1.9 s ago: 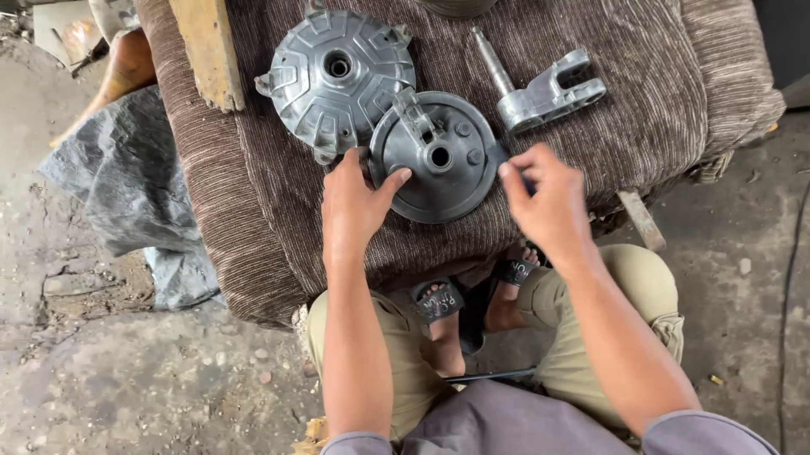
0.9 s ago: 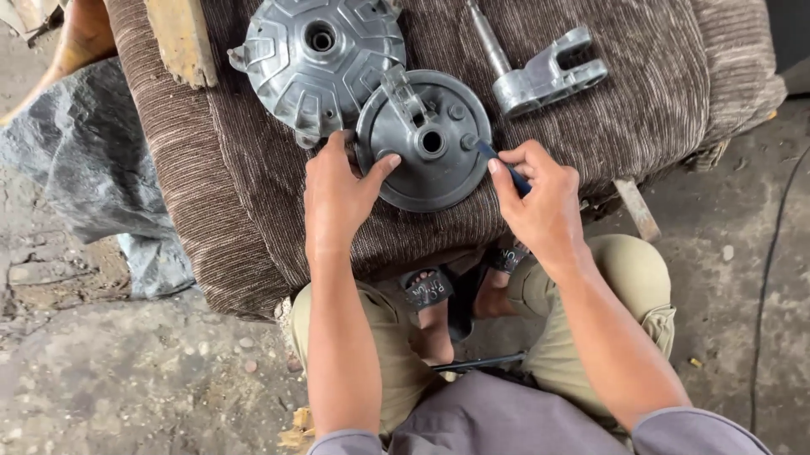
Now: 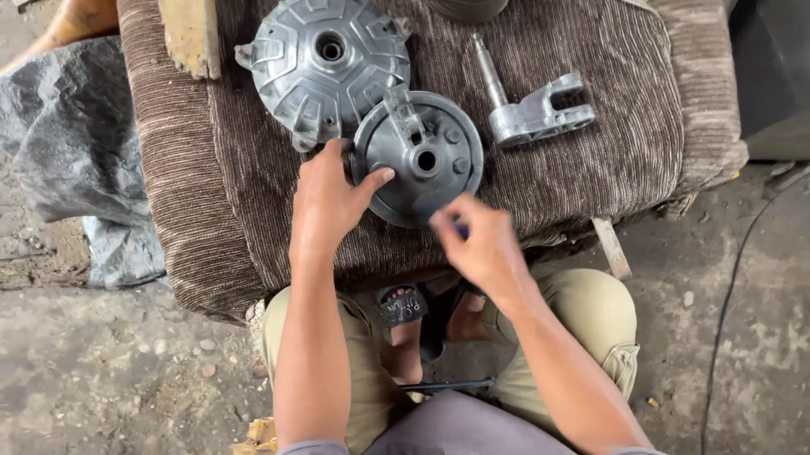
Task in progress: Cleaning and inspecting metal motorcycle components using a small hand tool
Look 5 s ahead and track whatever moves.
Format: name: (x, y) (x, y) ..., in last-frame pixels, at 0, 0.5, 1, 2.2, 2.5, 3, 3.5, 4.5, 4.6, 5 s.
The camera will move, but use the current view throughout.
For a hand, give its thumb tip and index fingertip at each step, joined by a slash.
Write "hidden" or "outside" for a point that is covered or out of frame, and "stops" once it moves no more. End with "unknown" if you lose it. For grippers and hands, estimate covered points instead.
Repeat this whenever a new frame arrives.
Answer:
small blue-handled brush: (461, 229) (500, 200) (444, 239) (524, 194) (454, 234) (479, 215) (488, 209) (452, 234) (477, 216) (451, 230)
right hand: (436, 216)/(437, 216) (483, 182)/(485, 186) (426, 233)/(425, 231) (506, 172)/(508, 172) (437, 229)/(436, 226) (461, 208)/(459, 207) (467, 202)/(465, 200) (426, 227)/(426, 226) (451, 206)/(451, 203) (431, 223)/(429, 221)

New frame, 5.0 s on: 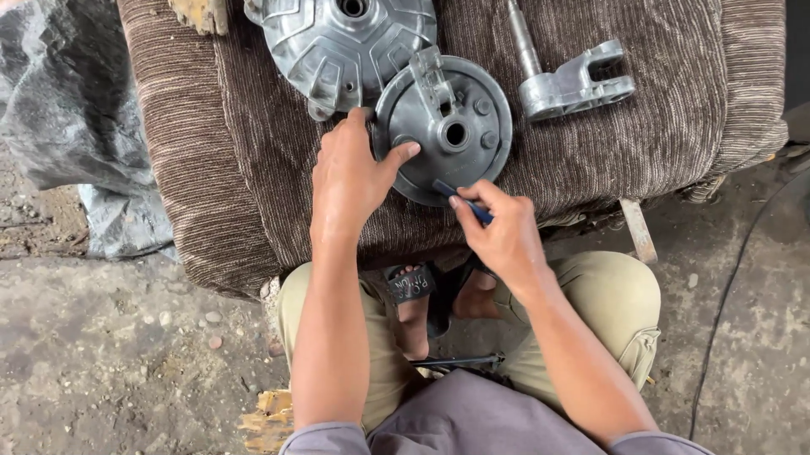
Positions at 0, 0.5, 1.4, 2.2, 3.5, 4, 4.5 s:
small blue-handled brush: (478, 212) (485, 214) (520, 180) (503, 202) (488, 221) stops
right hand: (457, 204)/(456, 202) (464, 201)/(463, 199) (500, 166)/(501, 163) (483, 185)/(481, 191) (463, 206)/(465, 207) (472, 203)/(469, 209) (472, 203)/(470, 208)

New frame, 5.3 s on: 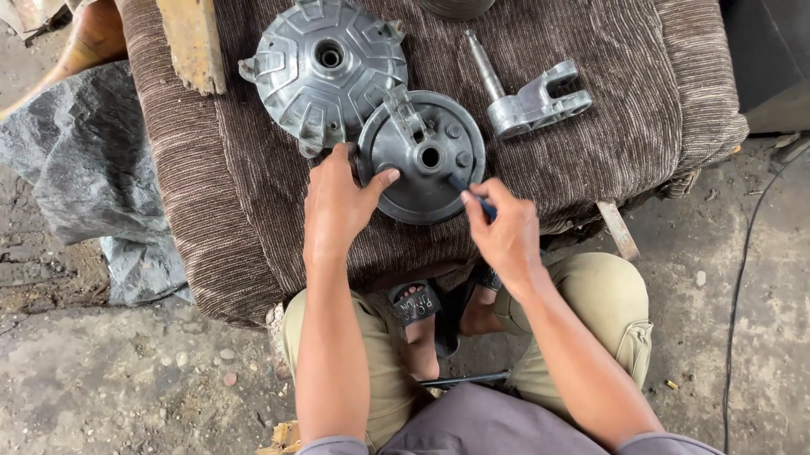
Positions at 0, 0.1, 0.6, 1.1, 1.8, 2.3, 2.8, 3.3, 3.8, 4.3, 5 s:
small blue-handled brush: (486, 207) (468, 232) (464, 234) (461, 232) (460, 232) (485, 198) (475, 210) (472, 187) (462, 210) (446, 213) (477, 205)
left hand: (392, 171)/(346, 149) (392, 171)/(346, 149) (393, 171)/(345, 149) (392, 172)/(345, 147) (395, 172)/(350, 150) (395, 174)/(342, 147) (399, 172)/(349, 145) (397, 178)/(359, 154) (375, 159)/(351, 158) (357, 155)/(358, 166) (358, 156)/(359, 166)
right hand: (470, 196)/(467, 200) (446, 222)/(447, 226) (442, 222)/(441, 225) (439, 229)/(439, 226) (440, 229)/(442, 221) (465, 194)/(472, 192) (452, 207)/(456, 200) (447, 193)/(448, 193) (437, 208)/(438, 210) (419, 216)/(421, 215) (468, 198)/(465, 198)

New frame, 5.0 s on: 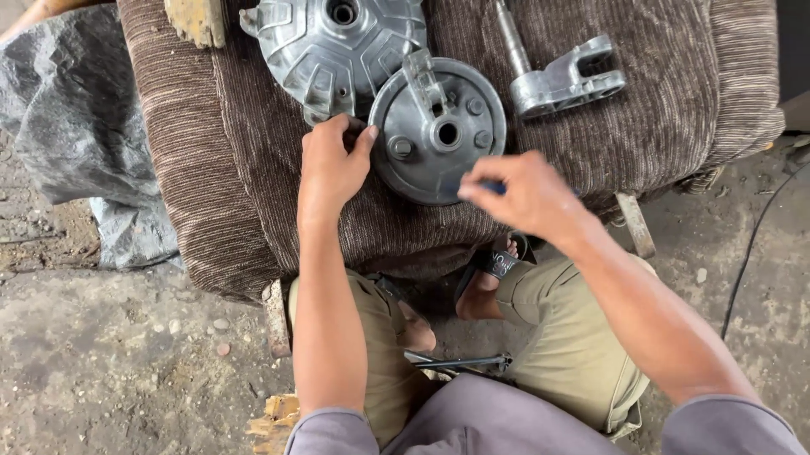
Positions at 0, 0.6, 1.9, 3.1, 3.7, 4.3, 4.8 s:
small blue-handled brush: (494, 188) (497, 192) (526, 148) (538, 165) (510, 192) (527, 162) (492, 188)
right hand: (485, 180)/(482, 180) (471, 202)/(469, 195) (491, 148)/(490, 139) (512, 167)/(508, 169) (482, 200)/(482, 198) (500, 167)/(499, 159) (464, 204)/(461, 200)

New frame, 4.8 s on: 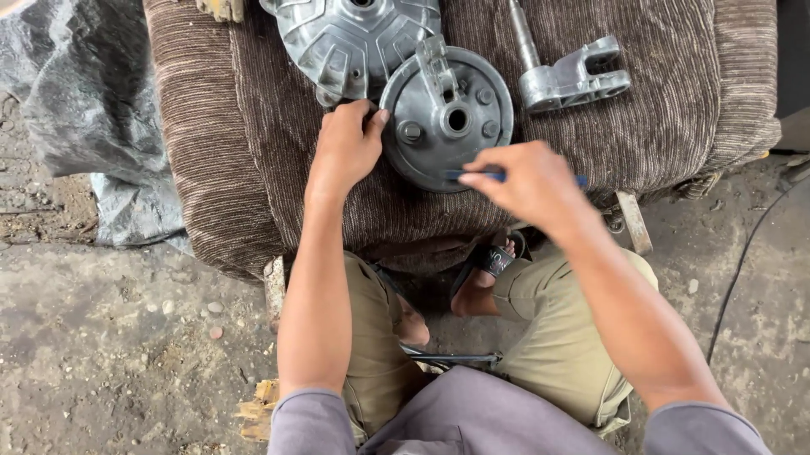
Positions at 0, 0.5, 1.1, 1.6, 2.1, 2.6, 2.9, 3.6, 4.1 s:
small blue-handled brush: (499, 176) (546, 146) (519, 168) (518, 176) (517, 180) (516, 179) (515, 134) (534, 155) (520, 129)
right hand: (470, 190)/(468, 187) (529, 137)/(523, 125) (513, 149)/(509, 137) (508, 155)/(507, 141) (503, 164)/(504, 146) (503, 164)/(504, 147) (502, 119)/(498, 104) (517, 144)/(509, 129) (500, 122)/(486, 109)

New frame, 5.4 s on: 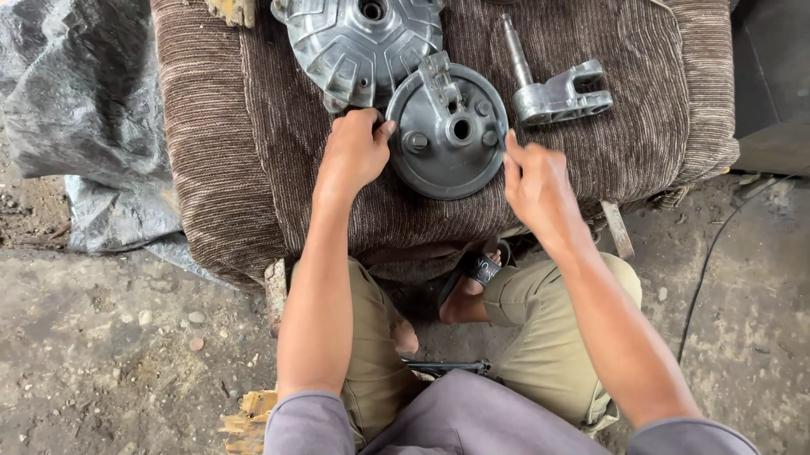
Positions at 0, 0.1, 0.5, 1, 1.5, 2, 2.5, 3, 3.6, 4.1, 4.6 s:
small blue-handled brush: (519, 168) (520, 182) (517, 174) (514, 165) (443, 208) (470, 207) (483, 221) (462, 217) (487, 214) (468, 205) (468, 202)
right hand: (508, 161)/(503, 145) (514, 170)/(510, 151) (508, 147)/(504, 131) (509, 149)/(506, 132) (431, 189)/(425, 175) (458, 203)/(448, 191) (467, 214)/(460, 195) (447, 217)/(438, 195) (471, 206)/(464, 187) (459, 196)/(443, 177) (457, 195)/(443, 184)

